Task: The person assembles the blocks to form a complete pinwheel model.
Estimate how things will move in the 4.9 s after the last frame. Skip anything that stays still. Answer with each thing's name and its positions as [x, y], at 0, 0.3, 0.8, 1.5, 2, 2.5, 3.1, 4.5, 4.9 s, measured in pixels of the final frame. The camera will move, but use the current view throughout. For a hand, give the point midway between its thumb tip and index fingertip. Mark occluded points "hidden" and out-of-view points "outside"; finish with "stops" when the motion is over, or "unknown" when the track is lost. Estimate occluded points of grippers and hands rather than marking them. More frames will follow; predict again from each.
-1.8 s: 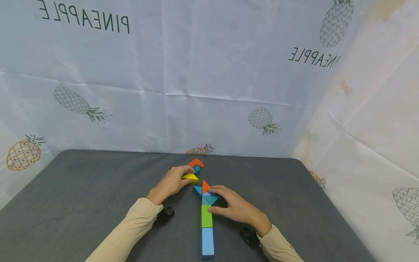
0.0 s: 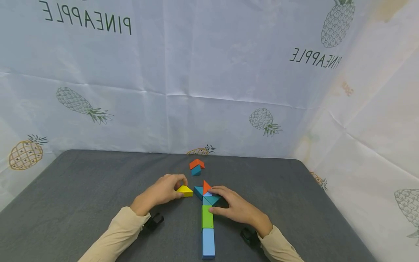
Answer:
yellow triangular block: [185, 191] [187, 192] [191, 194] stops
left hand: [184, 194] [186, 195] [189, 196] [193, 195] [193, 196] [194, 195] [192, 186] [198, 175] [199, 175]

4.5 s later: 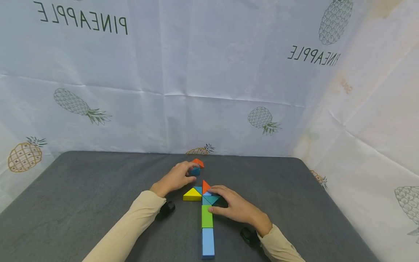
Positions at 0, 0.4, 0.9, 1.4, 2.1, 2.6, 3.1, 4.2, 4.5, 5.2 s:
small teal triangular block: [195, 171] [195, 171] [191, 171] [189, 172] [187, 173] [188, 174] [185, 176] [182, 183] [180, 182] [174, 184]
left hand: [197, 175] [199, 175] [195, 176] [192, 176] [191, 176] [190, 177] [187, 178] [183, 184] [181, 184] [177, 186]

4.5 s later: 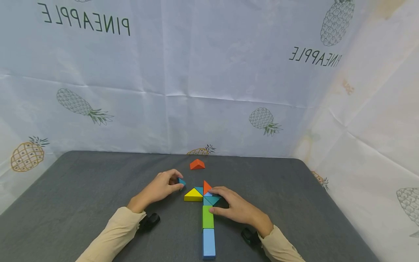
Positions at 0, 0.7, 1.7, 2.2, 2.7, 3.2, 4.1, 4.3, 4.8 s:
small teal triangular block: [181, 183] [175, 184] [177, 187] [179, 189] [185, 194] [189, 203] [190, 212] stops
left hand: [182, 184] [178, 186] [179, 189] [181, 192] [186, 199] [191, 209] [192, 217] stops

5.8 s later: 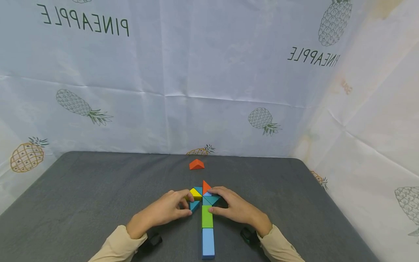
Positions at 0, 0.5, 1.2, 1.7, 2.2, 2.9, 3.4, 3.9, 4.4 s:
left hand: [192, 212] [194, 208] [195, 206] [195, 206] [193, 202] [195, 206] [194, 201] [190, 193] [187, 184]

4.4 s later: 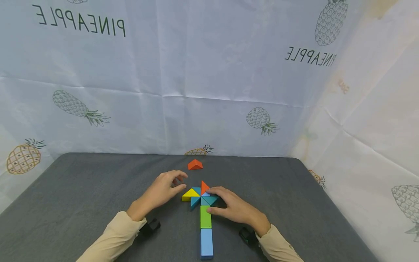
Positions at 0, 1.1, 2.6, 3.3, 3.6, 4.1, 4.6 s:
left hand: [185, 184] [189, 173] [195, 170] [193, 170] [192, 170] stops

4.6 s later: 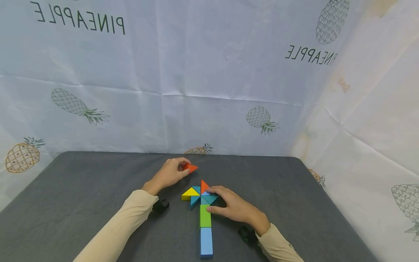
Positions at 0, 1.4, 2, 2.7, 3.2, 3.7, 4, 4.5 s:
orange triangular block: [191, 168] [193, 178] [194, 187] [193, 203] [192, 208] [190, 214] [189, 217] [188, 218]
left hand: [190, 170] [190, 181] [192, 191] [191, 205] [190, 211] [187, 218] [187, 221] [185, 222]

